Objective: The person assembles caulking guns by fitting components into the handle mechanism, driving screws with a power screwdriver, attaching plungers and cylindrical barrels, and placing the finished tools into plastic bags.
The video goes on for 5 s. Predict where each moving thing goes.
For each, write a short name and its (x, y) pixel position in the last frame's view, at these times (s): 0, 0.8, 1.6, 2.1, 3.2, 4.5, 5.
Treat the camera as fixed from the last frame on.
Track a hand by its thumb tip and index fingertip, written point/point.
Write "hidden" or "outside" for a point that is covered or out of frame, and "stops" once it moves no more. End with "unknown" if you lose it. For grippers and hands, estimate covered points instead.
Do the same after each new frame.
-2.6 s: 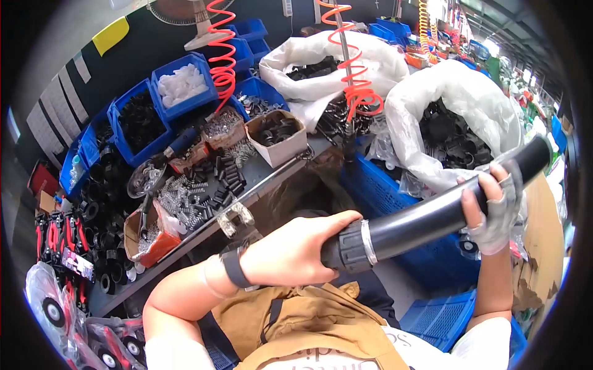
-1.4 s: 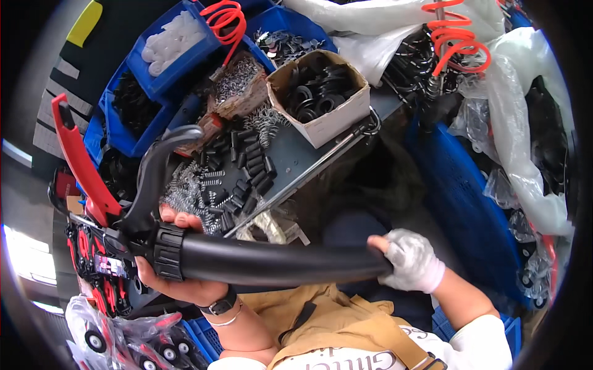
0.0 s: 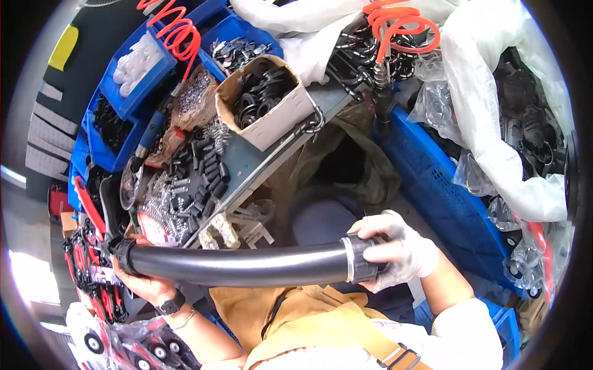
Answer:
black caulking gun with barrel and red trigger: (208, 265) (162, 256) (262, 262) (258, 238) (498, 142) (495, 115) (509, 144)
clear plastic bag: (310, 54) (310, 54) (310, 54) (310, 54) (323, 50) (297, 33) (201, 20)
black ribbed end cap: (363, 258) (334, 222) hidden hidden (357, 211) (375, 221) hidden
left hand: (115, 257)/(125, 234) (95, 260)/(106, 233) (241, 310)/(234, 243) (253, 282)/(238, 220) (306, 60)/(306, 56) (251, 26)/(255, 20) (199, 8)/outside
right hand: (364, 282)/(365, 259) (337, 210)/(327, 203) (299, 310)/(256, 274) (309, 97)/(284, 134) (378, 207)/(403, 165) (392, 205)/(419, 165) (446, 295)/(443, 285)

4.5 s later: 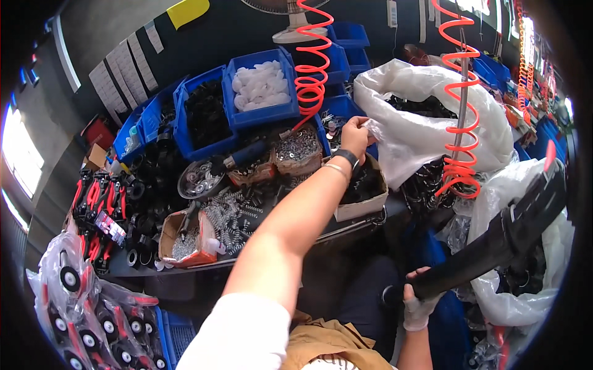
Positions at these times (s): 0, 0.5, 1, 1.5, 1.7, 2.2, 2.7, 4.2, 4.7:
black caulking gun with barrel and red trigger: (491, 248) (492, 261) (433, 256) (455, 230) (462, 203) (442, 206) (447, 228) hidden hidden
clear plastic bag: (398, 153) (398, 152) (425, 148) (419, 155) (408, 92) (416, 106) (453, 149) hidden hidden
black ribbed end cap: (391, 296) hidden hidden hidden outside outside hidden hidden hidden
left hand: (366, 123)/(370, 119) (369, 115)/(380, 114) (426, 204)/(450, 190) (385, 202)/(375, 200) (327, 141)/(315, 142) (383, 150)/(355, 117) (393, 256)/(384, 225) unknown
right hand: (407, 288)/(433, 268) (423, 353)/(425, 344) (421, 367)/(425, 342) outside/(402, 301) (424, 355)/(408, 294) (419, 334)/(404, 260) (430, 336)/(396, 278) (306, 179)/(294, 168) (226, 269)/(228, 267)

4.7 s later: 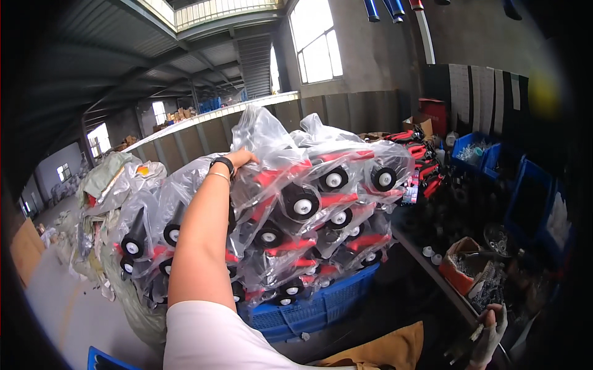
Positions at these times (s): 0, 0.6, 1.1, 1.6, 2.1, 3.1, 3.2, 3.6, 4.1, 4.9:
black caulking gun with barrel and red trigger: (264, 171) (334, 180) (334, 180) hidden hidden hidden hidden hidden hidden hidden
clear plastic bag: (264, 153) (342, 155) (342, 155) hidden hidden hidden hidden hidden hidden hidden
black gun handle with red trigger: hidden hidden hidden (372, 161) (369, 160) (401, 171) (400, 159) (491, 232) (494, 303) (497, 321)
left hand: (261, 159)/(251, 146) (355, 72)/(350, 70) (435, 154)/(423, 146) (376, 173)/(367, 162) (372, 171)/(366, 163) (405, 177)/(389, 175) (418, 169)/(403, 161) (490, 257)/(494, 242) (491, 308)/(494, 302) (477, 341)/(491, 323)
right hand: (494, 310)/(489, 310) (466, 324)/(471, 318) (474, 331)/(478, 324) (471, 342)/(475, 331) (479, 331)/(480, 325) (478, 337)/(480, 331) (473, 338)/(477, 329) (511, 311)/(515, 311) (511, 305)/(515, 300) (495, 332)/(495, 337)

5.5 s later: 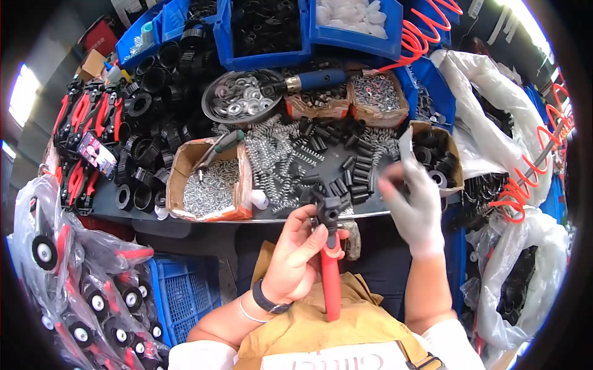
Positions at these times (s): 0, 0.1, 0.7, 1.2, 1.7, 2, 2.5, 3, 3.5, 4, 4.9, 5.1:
black gun handle with red trigger: (328, 217) (338, 218) (343, 225) (357, 230) (347, 239) (298, 272) (280, 277) (300, 266) (313, 269) (282, 279) (322, 223) (335, 206)
left hand: (325, 229)/(324, 208) (331, 230)/(328, 208) (353, 249)/(337, 225) (356, 244)/(347, 221) (351, 255)/(344, 230) (314, 302)/(300, 267) (239, 318)/(238, 314) (284, 356)/(283, 356) (287, 335)/(293, 332) (248, 302)/(248, 300) (297, 214)/(321, 197) (312, 199)/(340, 187)
right hand: (387, 191)/(392, 183) (367, 230)/(379, 219) (369, 245)/(379, 236) (382, 246)/(388, 240) (365, 262)/(369, 216) (318, 297)/(311, 250) (282, 266)/(290, 255) (309, 250)/(302, 249) (323, 251)/(314, 250) (290, 266)/(292, 260) (363, 260)/(367, 245) (405, 196)/(410, 185)

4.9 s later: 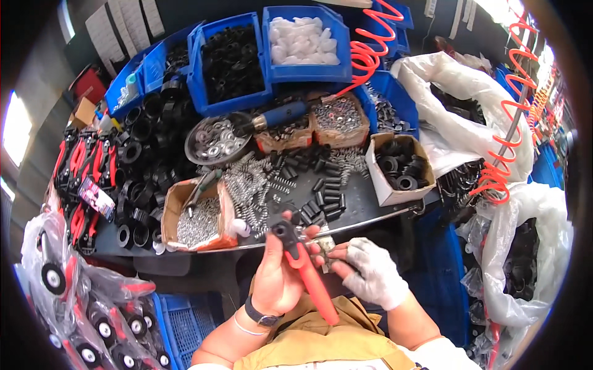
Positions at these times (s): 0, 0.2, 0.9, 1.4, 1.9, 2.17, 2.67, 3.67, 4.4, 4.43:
black gun handle with red trigger: (292, 239) (304, 224) (315, 223) (330, 236) (324, 232) (356, 229) (349, 225) (349, 268) (325, 232) (321, 225)
small steel coil spring: hidden hidden (345, 177) (351, 244) (325, 229) (369, 228) hidden hidden hidden hidden
small metal release plate: hidden hidden hidden hidden hidden hidden (397, 98) (358, 277) (320, 220) (316, 212)
left hand: (270, 235)/(291, 217) (283, 220)/(308, 207) (310, 226)/(311, 209) (339, 262)/(325, 233) (320, 235)/(323, 210) (361, 236)/(360, 209) (344, 223)/(338, 203) (354, 291)/(355, 246) (323, 238)/(338, 213) (311, 222)/(327, 200)
right hand: (339, 268)/(339, 253) (373, 204)/(375, 193) (347, 191)/(353, 186) (353, 251)/(368, 237) (374, 94)/(376, 99) (404, 87)/(405, 90) (390, 99)/(390, 91) (366, 285)/(356, 265) (394, 258)/(398, 228) (399, 252)/(403, 228)

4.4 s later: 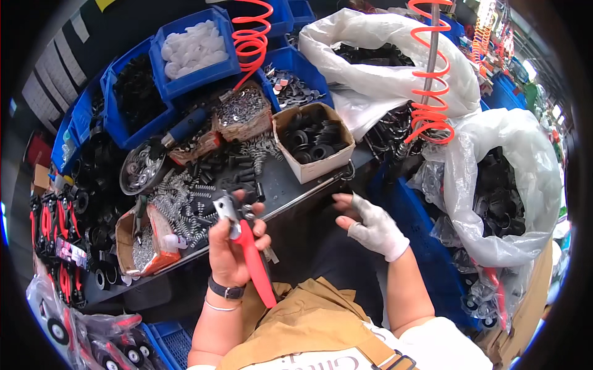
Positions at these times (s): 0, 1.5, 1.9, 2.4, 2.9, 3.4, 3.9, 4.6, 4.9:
black gun handle with red trigger: (236, 220) (196, 214) (138, 223) (115, 220) (150, 167) (203, 130) (220, 229) (269, 269) (275, 250)
hooked metal plunger rod: (301, 196) (309, 233) (211, 280) (163, 299) (218, 271) (261, 294) (267, 300) (269, 250) (264, 240)
small metal release plate: (227, 209) (207, 222) (155, 243) (159, 233) (166, 217) (223, 213) hidden hidden hidden
left hand: (221, 220)/(239, 194) (216, 236)/(184, 204) (159, 260)/(128, 216) (106, 266)/(98, 233) (169, 215)/(127, 168) (196, 205)/(170, 183) (226, 270)/(202, 274) (294, 321)/(310, 312) (300, 285)/(299, 266)
right hand: (339, 226)/(339, 200) (408, 265)/(405, 251) (229, 223)/(229, 222) (200, 120)/(197, 112) (215, 165)/(154, 141) (233, 144)/(181, 91) (238, 289)/(236, 279) (288, 275)/(282, 265) (254, 204)/(250, 199)

